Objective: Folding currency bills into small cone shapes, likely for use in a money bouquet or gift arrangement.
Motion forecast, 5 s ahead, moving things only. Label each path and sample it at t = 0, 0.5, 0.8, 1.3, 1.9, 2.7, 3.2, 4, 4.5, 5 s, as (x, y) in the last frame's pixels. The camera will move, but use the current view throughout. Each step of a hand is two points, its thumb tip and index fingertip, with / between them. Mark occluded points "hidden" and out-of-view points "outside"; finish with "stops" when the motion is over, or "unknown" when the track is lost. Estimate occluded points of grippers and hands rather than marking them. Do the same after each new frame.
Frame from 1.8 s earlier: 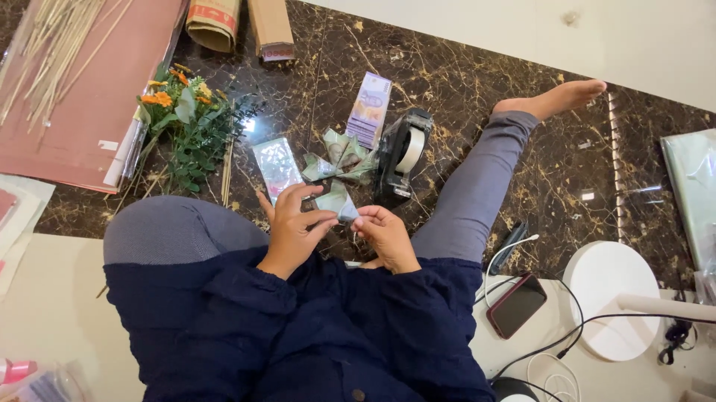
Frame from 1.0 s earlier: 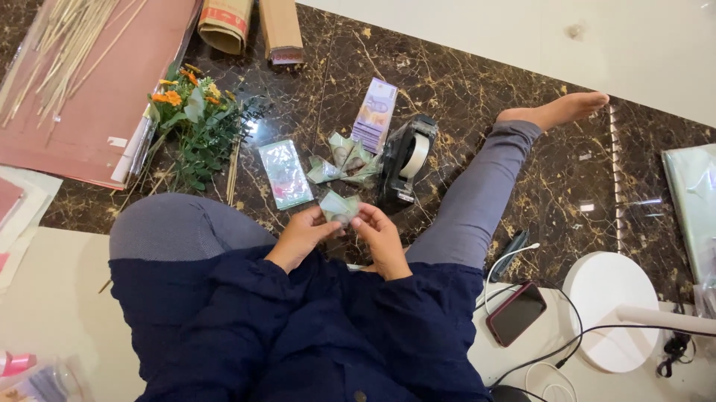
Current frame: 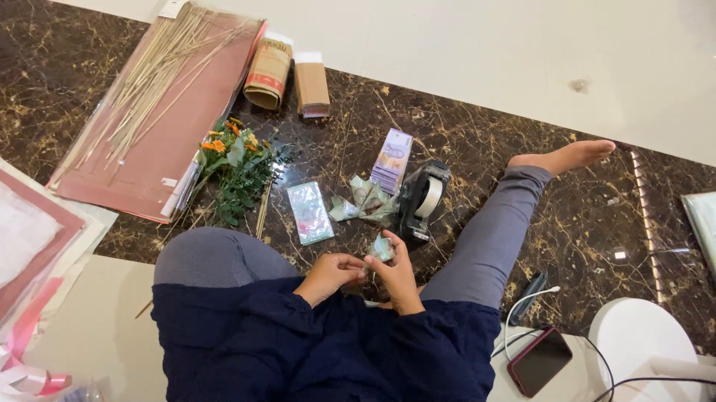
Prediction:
green banknote folded into a cone: (380, 248) (369, 239) (374, 231) (379, 220) stops
green banknote in a clear sleeve: (310, 212) (310, 212) (310, 212) (310, 212) (311, 203) (356, 214) (360, 226) (363, 255) (365, 249) (350, 238)
left hand: (362, 278)/(364, 267) (346, 249)/(338, 236) (334, 246)/(320, 234) (319, 236)/(300, 224) (331, 246)/(321, 234) (323, 231)/(316, 220) (330, 230)/(323, 219) (350, 253)/(353, 250) (358, 256)/(353, 254) (339, 239)/(352, 249)
right hand: (363, 258)/(384, 232) (369, 253)/(373, 252) (374, 249)/(376, 241) (364, 261)/(359, 252) (363, 260)/(359, 253) (380, 235)/(372, 233) (373, 246)/(377, 237) (353, 261)/(362, 241) (361, 258)/(374, 231) (353, 272)/(358, 246)

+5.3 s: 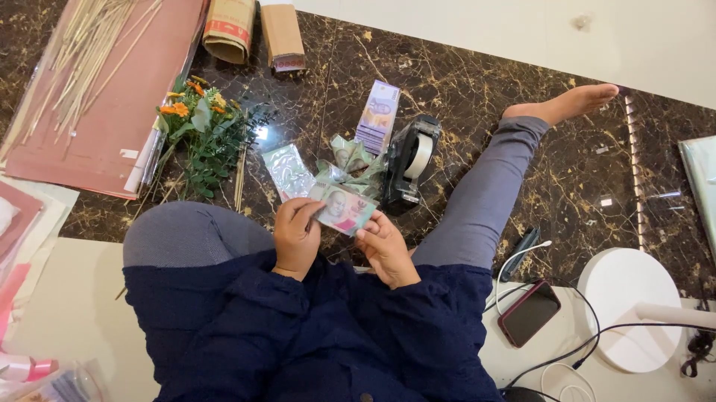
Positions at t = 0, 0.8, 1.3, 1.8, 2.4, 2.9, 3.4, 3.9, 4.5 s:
green banknote in a clear sleeve: (341, 207) (335, 199) (349, 210) (346, 214) (347, 227) (346, 232) (348, 234) stops
left hand: (304, 211)/(326, 201) (336, 225)/(332, 206) (341, 223)/(335, 201) (338, 219)/(337, 203) (339, 220)/(342, 201) (341, 219)/(345, 210) (332, 216)/(344, 208) (334, 217)/(337, 214) (340, 217)/(343, 208)
right hand: (356, 231)/(363, 207) (342, 235)/(339, 232) (367, 218)/(370, 203) (361, 224)/(343, 215) (357, 231)/(357, 226) (362, 230)/(361, 223) (359, 231)/(358, 219) (369, 232)/(361, 221) (361, 229)/(362, 222)

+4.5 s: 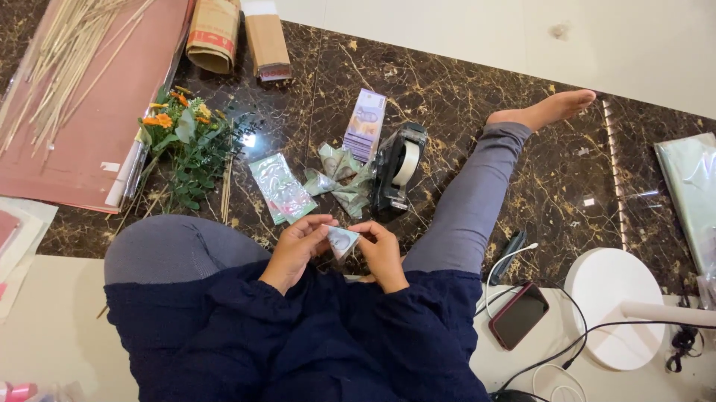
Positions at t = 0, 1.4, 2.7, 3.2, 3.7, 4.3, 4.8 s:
green banknote in a clear sleeve: (341, 240) (353, 219) (331, 224) (329, 229) (331, 230) stops
left hand: (329, 226)/(332, 217) (351, 250)/(353, 241) (321, 223)/(320, 223) (322, 223)/(322, 224) (323, 225)/(327, 227) (324, 231)/(326, 230) (325, 232)/(325, 232)
right hand: (350, 238)/(351, 231) (356, 231)/(366, 209) (350, 233)/(351, 225) (350, 236)/(352, 226) (350, 236)/(352, 229) (396, 208)/(400, 200) (405, 204)/(406, 204)

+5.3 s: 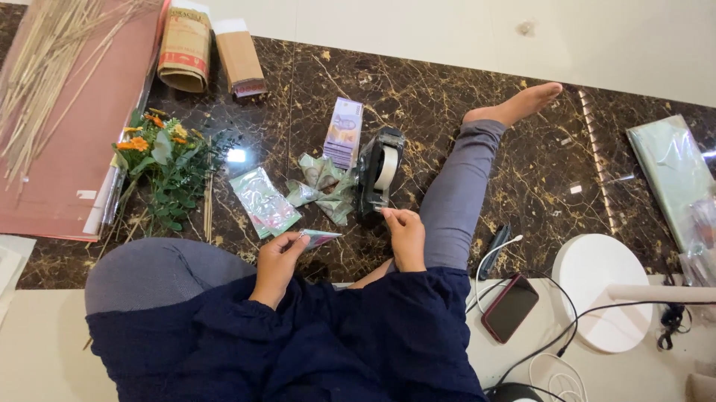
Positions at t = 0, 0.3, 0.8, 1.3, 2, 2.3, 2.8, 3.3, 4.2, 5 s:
green banknote in a clear sleeve: (318, 238) (318, 236) (318, 234) (318, 234) (318, 235) (317, 237) (313, 235) (320, 237) (324, 238) (325, 252)
right hand: (383, 213)/(384, 214) (383, 215)/(384, 215) (382, 217)/(385, 218) (384, 216)/(382, 214) (384, 215)/(385, 217) (384, 216)/(384, 219) (357, 233)/(362, 218) (340, 236)/(349, 222) (347, 233)/(355, 219) (342, 239)/(343, 220)

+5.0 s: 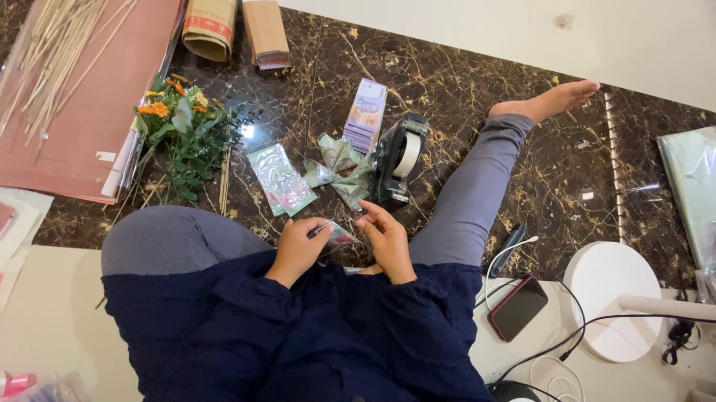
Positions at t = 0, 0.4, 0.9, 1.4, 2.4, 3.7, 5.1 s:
right hand: (358, 223)/(360, 204) (351, 234)/(346, 220) (348, 235)/(345, 219) (349, 234)/(346, 219) (352, 224)/(351, 221) (343, 235)/(345, 222) (334, 229)/(332, 218)

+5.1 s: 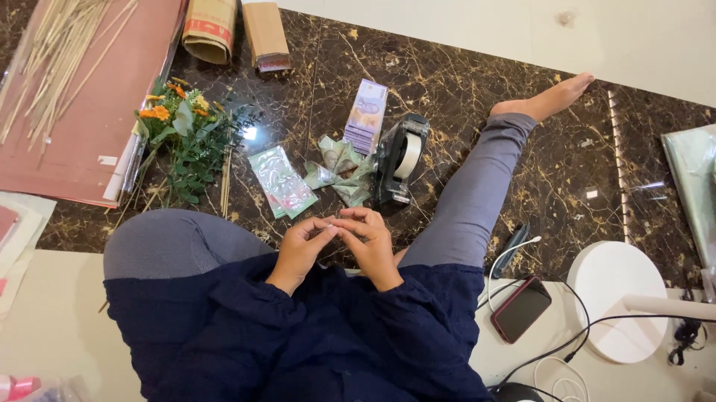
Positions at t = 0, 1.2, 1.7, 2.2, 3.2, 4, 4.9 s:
green banknote in a clear sleeve: (333, 224) (326, 222) (329, 217) (344, 200) (339, 208) (339, 208) hidden
green banknote in a clear sleeve: (283, 182) (283, 182) (283, 182) (283, 182) (283, 182) (259, 185) (306, 217)
left hand: (336, 231)/(333, 232) (329, 226)/(318, 231) (318, 213)/(324, 223) (327, 213)/(324, 206) (289, 210)/(288, 179) (291, 208)/(289, 192) (286, 212)/(279, 192)
right hand: (335, 231)/(333, 220) (345, 230)/(345, 221) (347, 226)/(348, 217) (365, 212)/(368, 204) (681, 72)/outside (324, 238)/(323, 219) (339, 231)/(353, 204)

